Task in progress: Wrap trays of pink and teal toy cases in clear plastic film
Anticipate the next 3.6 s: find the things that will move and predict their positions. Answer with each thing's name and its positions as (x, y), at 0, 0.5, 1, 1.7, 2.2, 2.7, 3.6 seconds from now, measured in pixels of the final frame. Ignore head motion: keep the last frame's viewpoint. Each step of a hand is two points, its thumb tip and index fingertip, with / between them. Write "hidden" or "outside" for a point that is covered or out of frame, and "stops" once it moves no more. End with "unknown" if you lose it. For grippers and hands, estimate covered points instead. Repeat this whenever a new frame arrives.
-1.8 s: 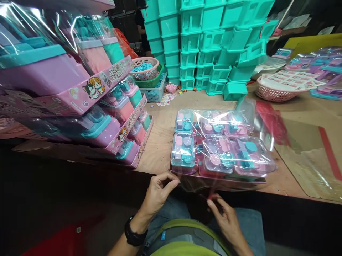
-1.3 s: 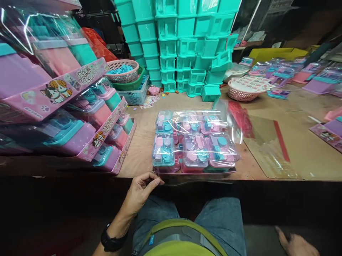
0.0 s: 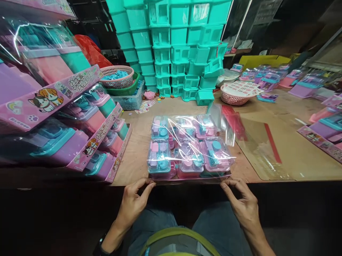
clear plastic wrapping film: (190, 149) (191, 150) (192, 150) (192, 147) (191, 146) (191, 146) (187, 142)
left hand: (154, 183)/(155, 187) (153, 181)/(155, 187) (152, 181)/(155, 187) (152, 180)/(154, 187) (148, 179)/(148, 188) (189, 181)/(189, 189) (161, 167)/(143, 151)
right hand: (223, 183)/(223, 185) (221, 184)/(220, 183) (221, 184)/(223, 183) (220, 180)/(221, 182) (223, 178)/(229, 180) (214, 175)/(225, 157) (184, 171)/(200, 158)

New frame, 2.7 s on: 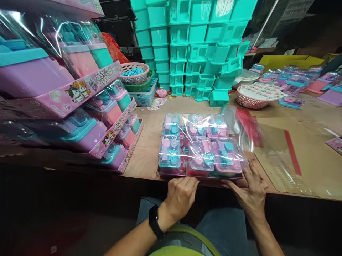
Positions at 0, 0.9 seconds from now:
left hand: (198, 181)/(197, 188) (170, 164)/(154, 146)
right hand: (224, 178)/(237, 162) (193, 170)/(213, 159)

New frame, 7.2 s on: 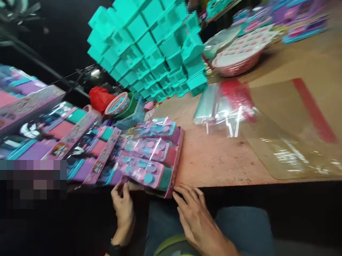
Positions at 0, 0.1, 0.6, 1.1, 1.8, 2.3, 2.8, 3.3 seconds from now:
right hand: (186, 207)/(170, 195) (185, 202)/(170, 194) (179, 200)/(174, 198) (167, 198)/(166, 192) (166, 198)/(166, 191) (172, 194)/(166, 192) (173, 193)/(175, 199) (170, 195)/(170, 196)

